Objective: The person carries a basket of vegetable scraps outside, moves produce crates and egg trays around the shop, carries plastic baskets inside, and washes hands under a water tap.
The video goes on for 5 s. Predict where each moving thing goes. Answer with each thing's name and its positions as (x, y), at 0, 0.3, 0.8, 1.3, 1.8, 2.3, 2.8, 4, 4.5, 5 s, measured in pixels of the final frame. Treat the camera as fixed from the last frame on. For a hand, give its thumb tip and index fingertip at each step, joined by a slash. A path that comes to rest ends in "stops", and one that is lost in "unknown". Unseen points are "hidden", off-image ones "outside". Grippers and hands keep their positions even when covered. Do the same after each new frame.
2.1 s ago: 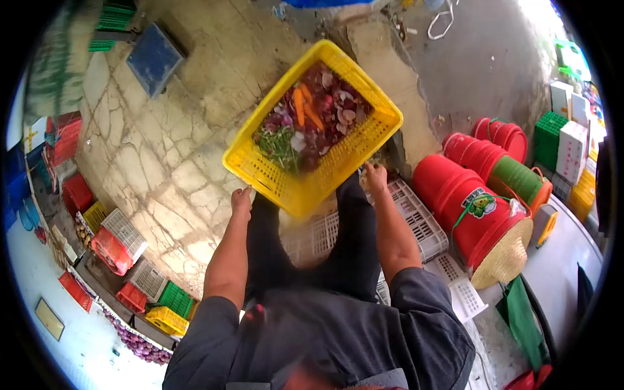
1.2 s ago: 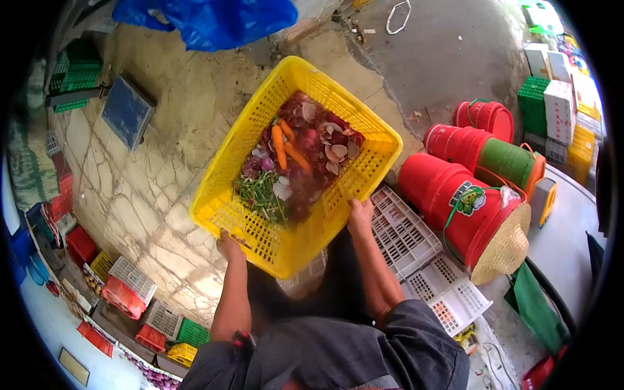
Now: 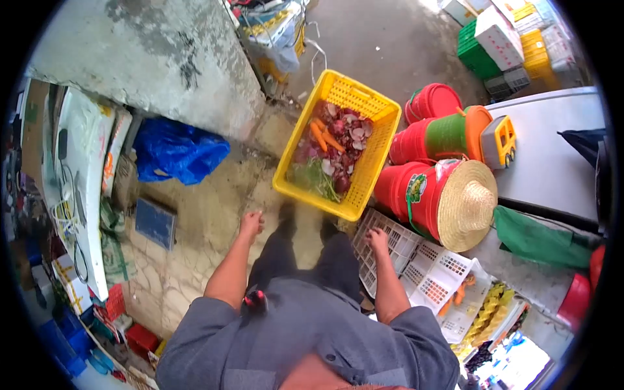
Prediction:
left hand: (261, 212)/(261, 215) (241, 211)/(242, 215) (219, 206)/(221, 210) (231, 234)/(233, 236) (271, 212)/(276, 211) (207, 247)/(214, 247) (174, 297)/(175, 292) (234, 353)/(237, 350) (257, 347)/(258, 343) (233, 371)/(233, 367)
right hand: (370, 231)/(369, 228) (354, 246)/(355, 243) (357, 241)/(357, 238) (360, 210)/(359, 208) (270, 287)/(268, 282) (217, 337)/(215, 331) (170, 355)/(167, 349) unknown

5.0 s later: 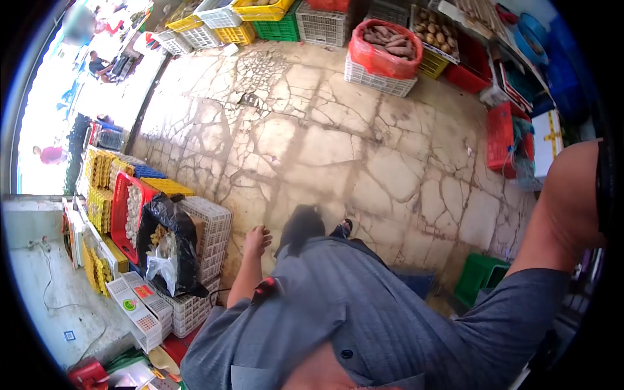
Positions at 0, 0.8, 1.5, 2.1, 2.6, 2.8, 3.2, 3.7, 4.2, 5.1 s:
red plastic crate of sweet potatoes: (328, 5) (328, 5) (328, 5) (328, 5) outside outside outside outside stops
left hand: (262, 226)/(265, 227) (249, 92)/(251, 96) (249, 75)/(251, 78) (231, 30)/(232, 33) (253, 29)/(254, 33) (256, 19)/(257, 23) (259, 22)/(260, 26) (263, 25)/(264, 29) (270, 26)/(271, 30) (271, 17)/(273, 21)

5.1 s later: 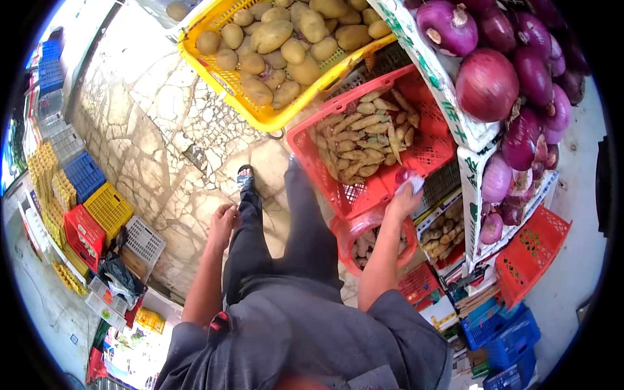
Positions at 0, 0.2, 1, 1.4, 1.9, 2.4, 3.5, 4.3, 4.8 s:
crumpled white paper scrap: (413, 183) (378, 154) (225, 220) (232, 224) (238, 223) (249, 209) hidden (89, 159) (27, 157)
purple onion skin: (403, 176) (330, 147) (201, 202) (205, 205) (214, 203) (227, 188) (149, 360) hidden hidden
small sweet potato: hidden hidden (376, 72) (382, 68) (387, 53) hidden hidden hidden hidden
left hand: (233, 209)/(236, 208) (245, 200)/(247, 197) (219, 208)/(223, 214) (227, 213)/(232, 221) (230, 207)/(235, 214) (247, 192)/(249, 199) (249, 183)/(257, 177) (63, 194)/(75, 177) (40, 145)/(49, 119)
right hand: (408, 183)/(411, 180) (372, 160)/(374, 152) (365, 71)/(368, 60) (368, 64)/(369, 54) (391, 57)/(390, 51) (413, 161)/(424, 157) (345, 171)/(350, 161) (95, 141)/(105, 138) (26, 153)/(29, 142)

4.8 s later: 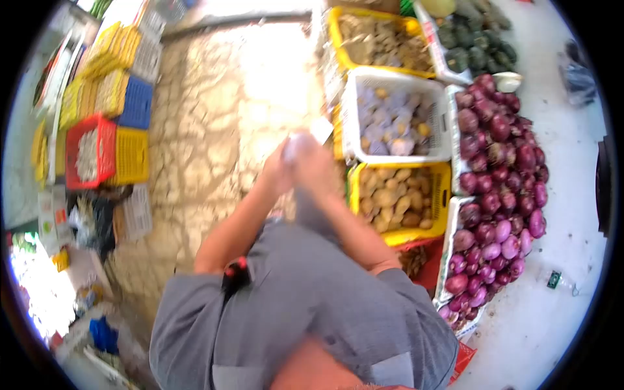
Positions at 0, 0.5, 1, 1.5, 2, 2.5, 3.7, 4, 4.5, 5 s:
crumpled white paper scrap: (293, 148) (316, 87) (275, 63) (260, 67) (269, 66) (276, 67) hidden hidden hidden hidden
left hand: (284, 139)/(309, 138) (252, 64)/(289, 61) (236, 51)/(264, 48) (200, 61)/(209, 64) (181, 148)/(185, 156) (178, 162)/(183, 162) (101, 91)/(104, 92) (94, 72)/(97, 73) (90, 54)/(93, 55) (90, 55)/(94, 56)
right hand: (299, 146)/(301, 138) (323, 76)/(321, 80) (262, 67)/(276, 57) (270, 49)/(265, 56) (303, 114)/(304, 117) (277, 62)/(276, 64) (161, 22)/(166, 24) (134, 20)/(138, 21) (109, 18)/(112, 18) (109, 25)/(113, 24)

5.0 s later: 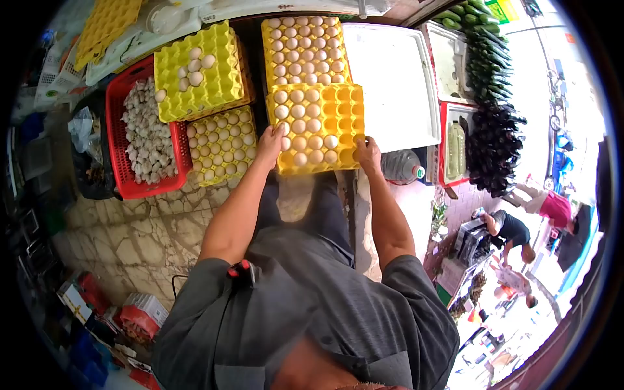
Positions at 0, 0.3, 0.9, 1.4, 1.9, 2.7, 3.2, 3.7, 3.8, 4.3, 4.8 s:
half-filled orange-yellow egg tray: (317, 127) (324, 127) (393, 78) (383, 63) stops
left hand: (282, 125)/(285, 127) (297, 124)/(288, 126) (382, 68)/(370, 70) (381, 67)/(373, 64) (333, 138)/(333, 139) (275, 147)/(274, 150) (214, 201)/(218, 205) (221, 242)/(225, 241) (230, 251)/(234, 249) (229, 261)/(227, 258) (215, 254)/(213, 253)
right hand: (360, 140)/(365, 138) (376, 135)/(376, 133) (436, 85)/(433, 84) (425, 84)/(426, 81) (365, 136)/(366, 133) (356, 136)/(356, 136) (356, 156)/(357, 159) (342, 137)/(344, 133) (345, 144)/(346, 140) (362, 182)/(364, 179) (330, 210)/(334, 206)

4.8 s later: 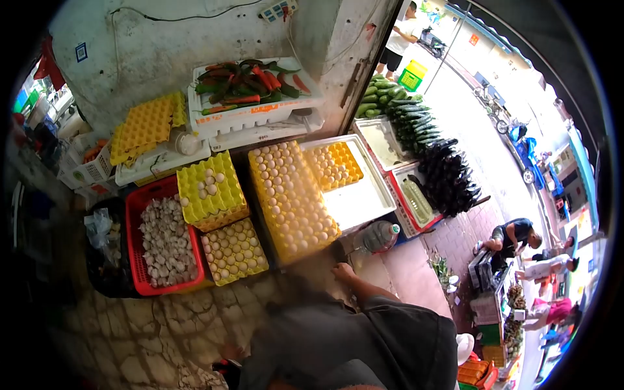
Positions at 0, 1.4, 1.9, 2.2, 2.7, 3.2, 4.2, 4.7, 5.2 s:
left hand: (238, 340)/(235, 341) (265, 290)/(265, 293) (326, 278)/(322, 280) (388, 258)/(384, 261) (447, 239)/(442, 240) (483, 221)/(479, 222) (477, 207)/(476, 209) (490, 191)/(489, 193) (486, 186)/(485, 188)
right hand: (331, 272)/(334, 270) (383, 291)/(382, 295) (395, 342)/(395, 344) (441, 319)/(437, 322) (451, 318)/(449, 319) (485, 288)/(482, 289) (489, 264)/(487, 266) (508, 227)/(507, 228) (508, 198)/(508, 200)

